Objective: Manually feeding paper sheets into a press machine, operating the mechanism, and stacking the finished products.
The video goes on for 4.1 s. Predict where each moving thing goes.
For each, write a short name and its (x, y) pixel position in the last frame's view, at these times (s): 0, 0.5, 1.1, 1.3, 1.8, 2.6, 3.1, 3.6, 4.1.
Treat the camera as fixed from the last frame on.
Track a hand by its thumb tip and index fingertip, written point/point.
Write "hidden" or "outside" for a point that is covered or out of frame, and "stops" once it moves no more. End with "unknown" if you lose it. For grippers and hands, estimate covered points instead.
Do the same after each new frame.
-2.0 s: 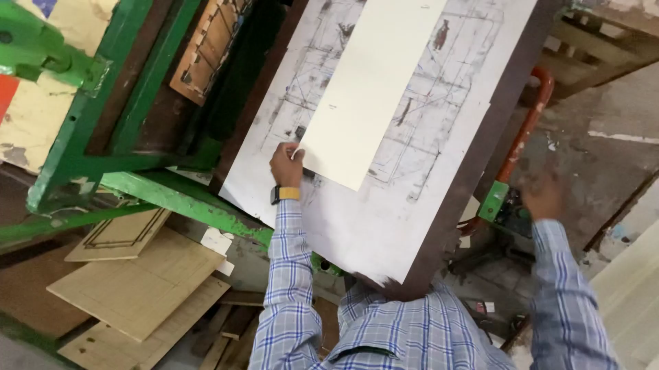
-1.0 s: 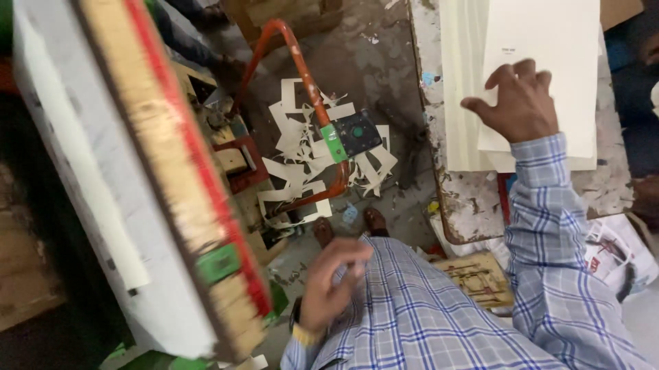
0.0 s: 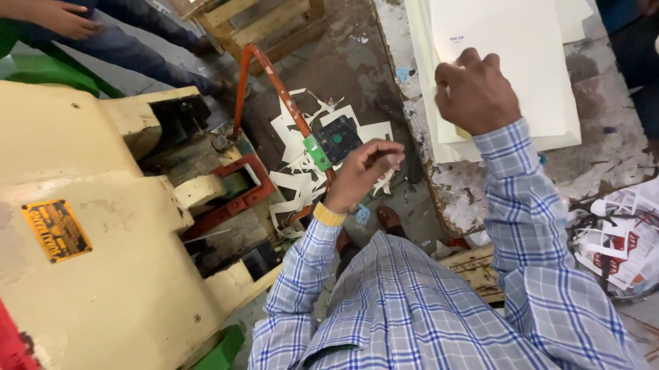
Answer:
long cream paper sheet: (496, 41) (496, 40) (359, 49) (273, 78) (138, 155) (134, 199) (67, 198) stops
long cream paper sheet: hidden hidden (471, 82) (471, 82) (471, 82) (471, 82) (471, 82) (486, 46) (482, 57)
left hand: (393, 157)/(400, 148) (403, 127)/(413, 119) (292, 109)/(303, 102) (195, 170)/(200, 148) (142, 311)/(142, 300) (161, 289)/(155, 293) (165, 307)/(158, 298) (281, 247)/(288, 238) (320, 220)/(326, 211)
right hand: (440, 87)/(446, 87) (427, 116)/(440, 91) (405, 192)/(378, 211) (387, 96)/(345, 103) (132, 92)/(119, 37) (309, 141)/(309, 120) (373, 82)/(385, 76) (427, 99)/(420, 90) (411, 119)/(427, 98)

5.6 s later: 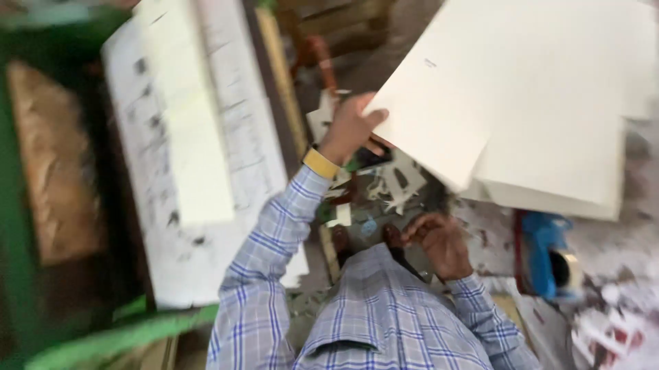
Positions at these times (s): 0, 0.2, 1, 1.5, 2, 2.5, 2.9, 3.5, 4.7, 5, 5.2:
long cream paper sheet: (468, 67) (397, 66) (214, 112) (203, 130) (193, 37) (193, 37) (193, 37) (193, 37) (193, 37) (193, 37) hidden
long cream paper sheet: (571, 113) (571, 113) (571, 113) (571, 113) (571, 113) (571, 113) (571, 113) (584, 107) (534, 88) (425, 73) (367, 89)
left hand: (386, 110)/(391, 98) (282, 136)/(285, 111) (190, 208)/(184, 206) (190, 215)/(183, 215) (172, 232)/(161, 227) (288, 225)/(291, 214) (343, 219)/(350, 214) (405, 196)/(413, 191) (473, 137)/(475, 129) (307, 140)/(311, 117) (220, 216)/(223, 187)
right hand: (451, 219)/(421, 228) (459, 134)/(415, 112) (269, 60)/(267, 31) (380, 126)/(383, 106) (431, 110)/(431, 95) (505, 110)/(514, 86) (503, 123)/(521, 110) (503, 135)/(513, 129) (517, 217)/(501, 208) (458, 161)/(425, 150) (395, 83)/(412, 55)

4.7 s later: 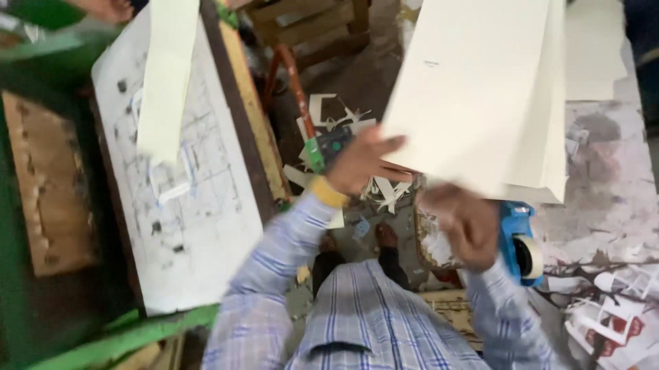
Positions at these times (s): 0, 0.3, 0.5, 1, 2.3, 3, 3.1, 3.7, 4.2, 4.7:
long cream paper sheet: (474, 72) (366, 71) (320, 93) (208, 119) (186, 131) stops
worn white table: (525, 154) (525, 154) (525, 154) (525, 154) (525, 154) (525, 154) (525, 154) (573, 122) (579, 97) (542, 153)
left hand: (402, 129)/(409, 120) (236, 152)/(242, 129) (168, 232)/(170, 205) (168, 230)/(168, 222) (143, 269)/(130, 262) (381, 208)/(387, 200) (421, 214)/(419, 205) (452, 199)/(448, 195) (472, 165)/(466, 163) (433, 237)/(434, 237)
right hand: (444, 204)/(433, 196) (402, 153)/(374, 147) (332, 85)/(349, 56) (186, 72)/(184, 43) (473, 94)/(506, 75) (435, 235)/(434, 238) (462, 247)/(457, 247) (470, 228)/(471, 223) (485, 199)/(481, 195) (450, 285)/(430, 294)

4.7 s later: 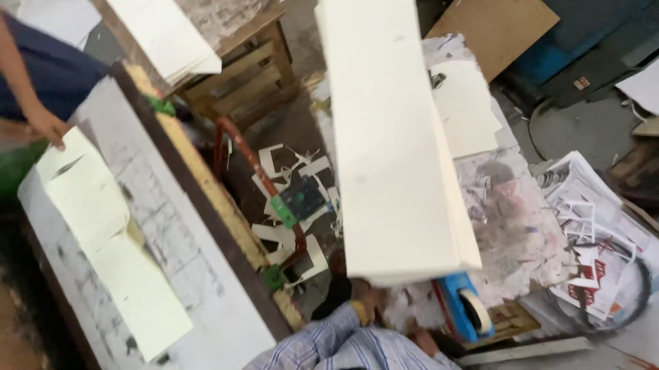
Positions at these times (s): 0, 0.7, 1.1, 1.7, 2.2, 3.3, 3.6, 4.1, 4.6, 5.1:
long cream paper sheet: (386, 128) (386, 128) (386, 128) (386, 128) (386, 128) (382, 164) (374, 163) (364, 169) (284, 180) (151, 222)
worn white table: (448, 180) (401, 178) (411, 203) stops
left hand: (384, 280)/(386, 278) (322, 285)/(321, 266) outside/(177, 367) outside/(193, 339) (248, 348)/(267, 327) (228, 326)/(246, 310) (230, 311)/(247, 298) (247, 295)/(268, 281) (194, 268)/(217, 250) outside
right hand: (414, 321)/(400, 335) (380, 342)/(380, 340) (348, 331)/(347, 326) (378, 298)/(392, 304) (278, 267)/(301, 253) (300, 240)/(301, 231) (296, 242)/(297, 233) (287, 253)/(292, 236) (273, 356)/(265, 361) (168, 184)/(184, 140)

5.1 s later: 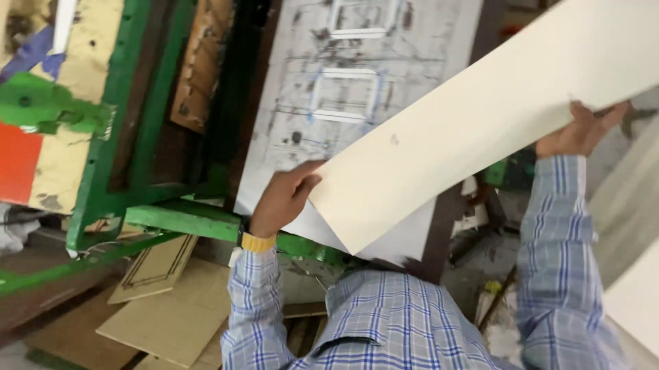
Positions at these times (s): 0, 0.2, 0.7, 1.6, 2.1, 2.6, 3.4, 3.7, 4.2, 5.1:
long cream paper sheet: (484, 108) (424, 76) (343, 69) (392, 66) (392, 66) (392, 66) (392, 66) (392, 66) (392, 66) hidden
long cream paper sheet: (636, 293) (636, 293) (636, 293) (636, 293) (636, 293) outside outside outside outside (392, 78)
left hand: (323, 180)/(331, 162) (296, 175)/(303, 167) (299, 155)/(291, 150) (303, 156)/(297, 155) (332, 280)/(332, 261) (465, 265)/(471, 257) (629, 259)/(634, 256) (637, 260)/(640, 260) (612, 254)/(604, 242) (273, 171)/(276, 160)
right hand: (565, 104)/(624, 79) (509, 34)/outside (491, 157)/(505, 147) (507, 188)/(526, 177) (629, 276)/outside outside (645, 285)/outside (642, 289)/outside outside/(551, 360) (483, 14)/outside

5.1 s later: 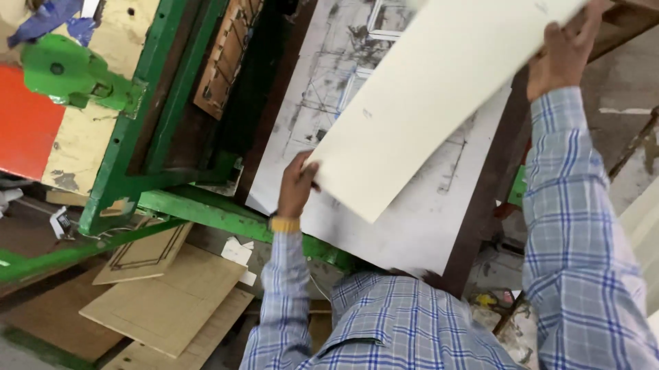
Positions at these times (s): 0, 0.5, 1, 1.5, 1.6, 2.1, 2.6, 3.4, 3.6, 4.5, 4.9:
long cream paper sheet: (443, 87) (388, 79) (385, 75) (428, 51) (428, 51) (428, 51) (428, 51) (428, 51) (428, 51) (428, 51) hidden
long cream paper sheet: outside outside outside outside outside outside outside outside outside (623, 178) (517, 132)
left hand: (320, 162)/(323, 152) (329, 159)/(321, 154) (321, 154)/(314, 151) (316, 195)/(312, 182) (357, 261)/(360, 253) (469, 269)/(474, 265) (592, 307)/(596, 305) (654, 295)/(654, 302) (651, 308)/(652, 318) (577, 180)/(582, 170) (350, 182)/(362, 165)
right hand: (549, 38)/outside (514, 198)/(538, 183) (518, 196)/(555, 183) outside (658, 306)/outside outside outside outside outside (545, 326)/(510, 305) (583, 138)/(627, 120)

